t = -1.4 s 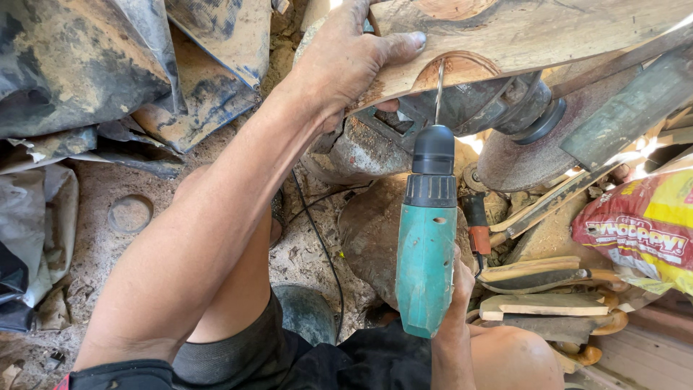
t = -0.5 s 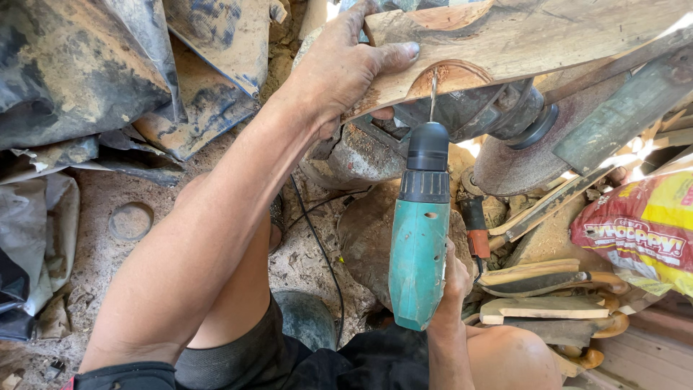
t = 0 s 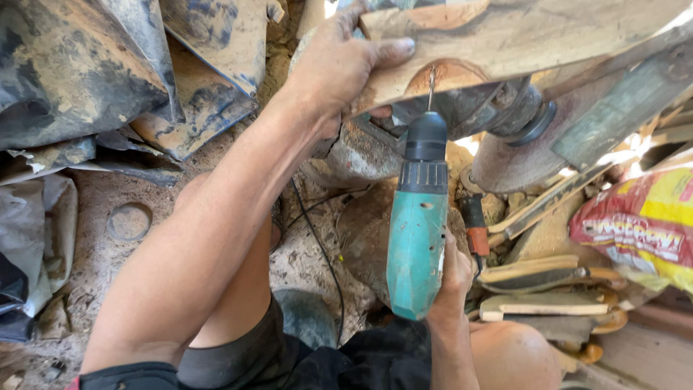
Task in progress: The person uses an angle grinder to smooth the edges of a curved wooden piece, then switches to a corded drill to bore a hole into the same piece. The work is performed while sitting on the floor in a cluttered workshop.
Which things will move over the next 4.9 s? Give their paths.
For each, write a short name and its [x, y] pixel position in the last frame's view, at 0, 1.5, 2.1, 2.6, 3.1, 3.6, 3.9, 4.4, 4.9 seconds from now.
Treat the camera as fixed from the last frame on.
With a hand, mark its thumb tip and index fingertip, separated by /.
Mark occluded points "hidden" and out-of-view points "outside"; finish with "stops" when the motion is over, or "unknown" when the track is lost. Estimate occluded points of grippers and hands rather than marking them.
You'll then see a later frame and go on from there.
teal and black power drill: [420, 213] [441, 235] [442, 236] [442, 236] [439, 239] [443, 237] stops
left hand: [407, 47]/[394, 15] [406, 42]/[400, 14] [407, 40]/[405, 38] stops
right hand: [409, 253]/[435, 221] [398, 267]/[421, 251] [403, 267]/[428, 253] [402, 268]/[431, 253] [402, 268]/[427, 254] [403, 266]/[430, 253] [403, 268]/[433, 252] [412, 266]/[436, 245] [411, 264]/[429, 247]

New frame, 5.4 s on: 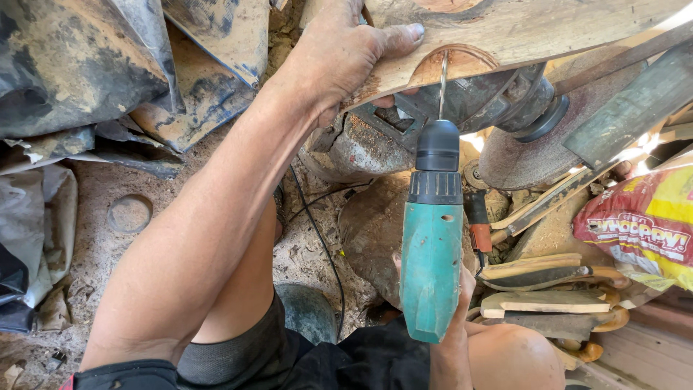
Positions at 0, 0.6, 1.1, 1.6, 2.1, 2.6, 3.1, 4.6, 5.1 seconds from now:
teal and black power drill: [433, 226] [431, 220] [428, 209] [420, 258] [449, 247] [445, 229] [442, 228] [440, 219] [440, 213]
curved wooden piece with carved notch: [507, 27] [507, 27] [507, 26] outside [498, 21] stops
left hand: [418, 33]/[412, 25] [421, 34]/[415, 24] [417, 28]/[409, 9] outside [412, 16]/[409, 13] [407, 24]/[407, 21] [406, 24]/[404, 21] [417, 33]/[409, 32] [416, 34]/[409, 30]
right hand: [403, 264]/[422, 244] [402, 253]/[425, 232] [417, 245]/[442, 219] [430, 280]/[450, 254] [434, 274]/[438, 254] [402, 259]/[433, 246] [405, 258]/[429, 245] [415, 254]/[431, 231] [419, 248]/[431, 225]

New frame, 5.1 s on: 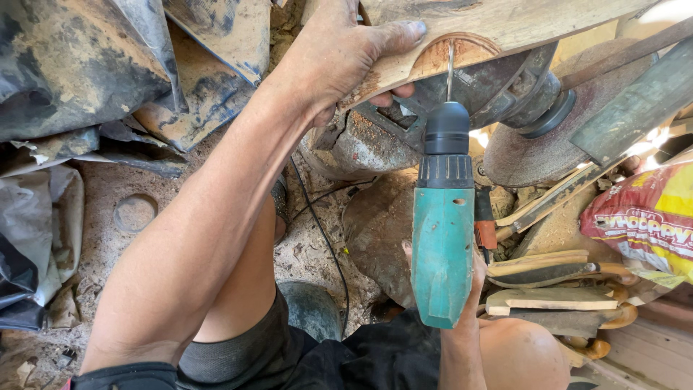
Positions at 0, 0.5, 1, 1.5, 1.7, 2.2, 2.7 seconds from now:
teal and black power drill: [444, 211] [440, 201] [431, 251] [453, 242] [446, 228] [447, 223] [452, 223]
left hand: [419, 30]/[411, 26] [418, 24]/[411, 23] [419, 14]/[413, 15] [411, 14]/[409, 9] [406, 18]/[405, 18] [408, 19]/[405, 25] [408, 20]/[407, 25]
right hand: [422, 246]/[435, 222] [441, 237]/[435, 218] [432, 279]/[446, 257] [425, 264]/[441, 247] [419, 255]/[439, 240] [411, 254]/[433, 241] [411, 254]/[435, 244]

